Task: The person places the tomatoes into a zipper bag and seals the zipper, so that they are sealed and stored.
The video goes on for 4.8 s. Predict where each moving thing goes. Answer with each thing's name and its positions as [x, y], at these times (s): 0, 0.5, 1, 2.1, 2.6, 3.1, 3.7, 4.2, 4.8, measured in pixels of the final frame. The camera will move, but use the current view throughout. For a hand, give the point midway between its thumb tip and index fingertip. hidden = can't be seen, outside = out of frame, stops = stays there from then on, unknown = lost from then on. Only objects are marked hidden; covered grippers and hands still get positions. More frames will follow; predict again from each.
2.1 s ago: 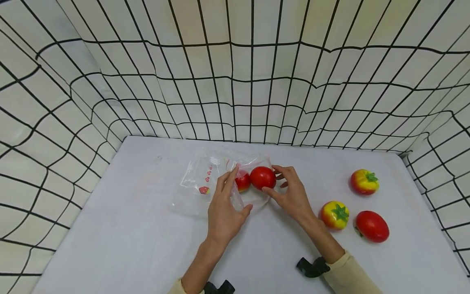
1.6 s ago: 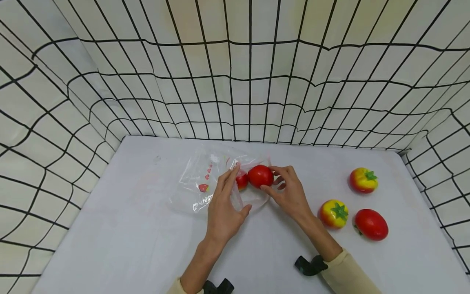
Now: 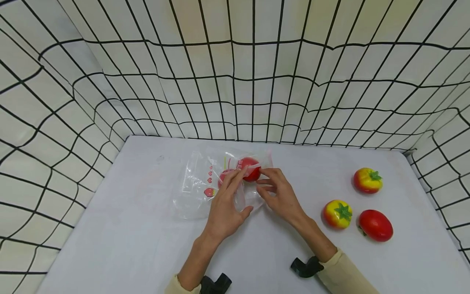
right hand: [248, 180] [251, 182] [264, 180] [291, 180] [296, 182] [307, 183] [311, 188] [314, 189] [321, 198]

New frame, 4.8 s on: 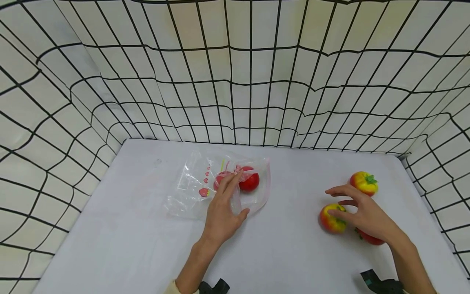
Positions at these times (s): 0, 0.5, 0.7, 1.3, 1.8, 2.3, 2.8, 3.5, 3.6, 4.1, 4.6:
red and yellow tomato: [333, 219] [333, 219] [334, 218] [330, 209] [320, 199] [311, 193] [300, 187] [287, 186] [285, 186] [278, 187] [271, 187]
right hand: [318, 202] [319, 213] [318, 216] [317, 209] [309, 199] [300, 194] [291, 187] [279, 188] [277, 187] [270, 188] [264, 189]

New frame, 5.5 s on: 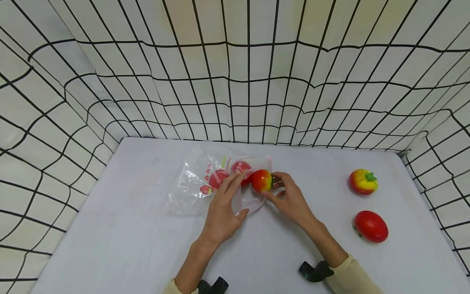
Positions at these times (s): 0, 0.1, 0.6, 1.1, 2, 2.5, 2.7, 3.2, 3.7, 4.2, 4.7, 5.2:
red tomato: [242, 173] [240, 173] [238, 170] [234, 168] [225, 164] stops
red and yellow tomato: [262, 181] [262, 181] [258, 179] [254, 179] [245, 175] stops
right hand: [257, 184] [256, 184] [253, 181] [252, 181] [244, 181] [250, 184] [255, 184] [267, 184] [282, 184] [295, 185] [311, 187] [324, 189]

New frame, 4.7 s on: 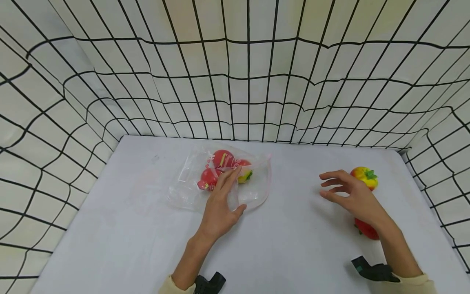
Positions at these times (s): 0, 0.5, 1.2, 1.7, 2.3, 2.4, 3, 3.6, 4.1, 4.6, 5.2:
red tomato: [369, 227] [369, 227] [369, 227] [369, 227] [371, 223] [371, 223] [363, 220] [351, 207] [342, 196] [326, 194] [312, 193]
right hand: [311, 185] [323, 187] [344, 195] [354, 205] [359, 217] [359, 218] [353, 216] [343, 205] [334, 194] [321, 195] [307, 193]

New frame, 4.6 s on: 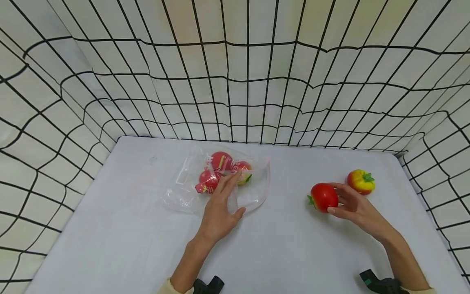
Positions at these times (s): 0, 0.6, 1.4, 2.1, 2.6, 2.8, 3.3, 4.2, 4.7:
red tomato: [324, 198] [310, 195] [298, 191] [288, 188] [277, 188] [274, 188] [268, 186] [257, 185] [251, 183]
right hand: [319, 198] [305, 196] [294, 193] [285, 191] [273, 190] [270, 190] [264, 188] [253, 186] [247, 185]

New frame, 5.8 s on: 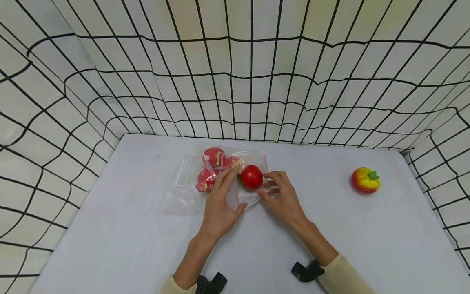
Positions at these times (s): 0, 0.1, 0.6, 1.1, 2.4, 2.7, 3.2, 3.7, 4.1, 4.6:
right hand: [250, 184] [251, 184] [265, 182] [279, 179] [309, 176] [318, 175] [328, 173] [340, 170] [350, 169] [363, 168]

